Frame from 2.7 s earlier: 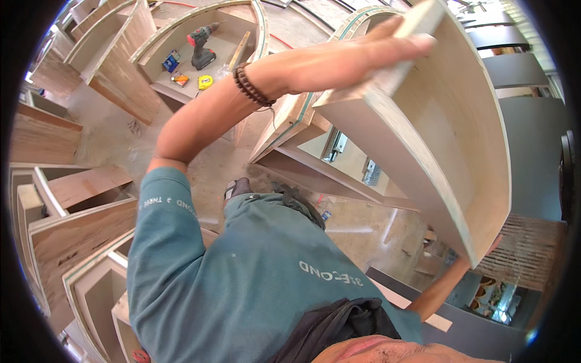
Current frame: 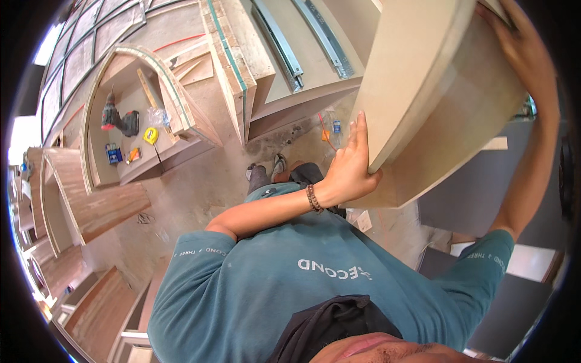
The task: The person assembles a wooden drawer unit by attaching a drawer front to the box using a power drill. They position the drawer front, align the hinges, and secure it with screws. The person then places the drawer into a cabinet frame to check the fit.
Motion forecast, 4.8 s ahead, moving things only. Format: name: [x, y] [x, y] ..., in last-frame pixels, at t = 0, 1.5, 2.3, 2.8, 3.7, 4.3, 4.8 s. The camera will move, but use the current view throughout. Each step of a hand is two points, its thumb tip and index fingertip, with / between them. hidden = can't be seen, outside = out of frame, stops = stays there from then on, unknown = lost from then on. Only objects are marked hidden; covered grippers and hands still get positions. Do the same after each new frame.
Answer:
light plywood drawer box: [436, 100] [348, 74] [349, 64] [344, 51] [318, 12] [332, 37] [337, 36]
left hand: [371, 169]/[355, 112] [338, 97]/[328, 103] [334, 87]/[318, 91] [361, 113]/[341, 116] outside outside outside
right hand: outside [327, 27]/[314, 12] [380, 155]/[377, 146] [371, 142]/[370, 127] [337, 73]/[337, 55] [334, 72]/[336, 57] [362, 68]/[380, 59]

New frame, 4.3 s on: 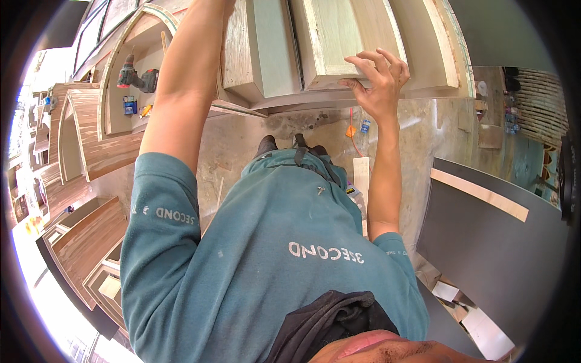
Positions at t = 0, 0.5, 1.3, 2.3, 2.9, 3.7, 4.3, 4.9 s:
light plywood drawer box: [350, 36] [354, 38] [351, 45] [352, 48] [351, 37] [350, 38] [358, 115] [335, 37]
right hand: [344, 80]/[349, 63] [374, 84]/[406, 78] [377, 94]/[385, 84] [375, 89]/[395, 95] [374, 77]/[375, 67] [322, 126]/[347, 111] [348, 255]/[353, 224] [356, 179]/[369, 152]

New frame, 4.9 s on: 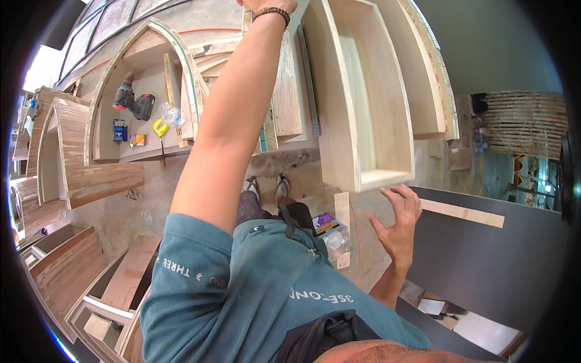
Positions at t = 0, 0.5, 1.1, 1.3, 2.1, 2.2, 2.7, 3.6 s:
left hand: outside outside outside [265, 27]/[249, 5] [265, 222]/[258, 225] [261, 220]/[260, 223] [252, 218]/[249, 222] [244, 208]/[238, 209]
right hand: [373, 218]/[386, 195] [332, 238]/[336, 219] [340, 219]/[345, 203] [338, 215]/[340, 198] [323, 205]/[310, 193] [329, 217]/[314, 208] [467, 299]/[461, 279] [358, 190]/[366, 188]

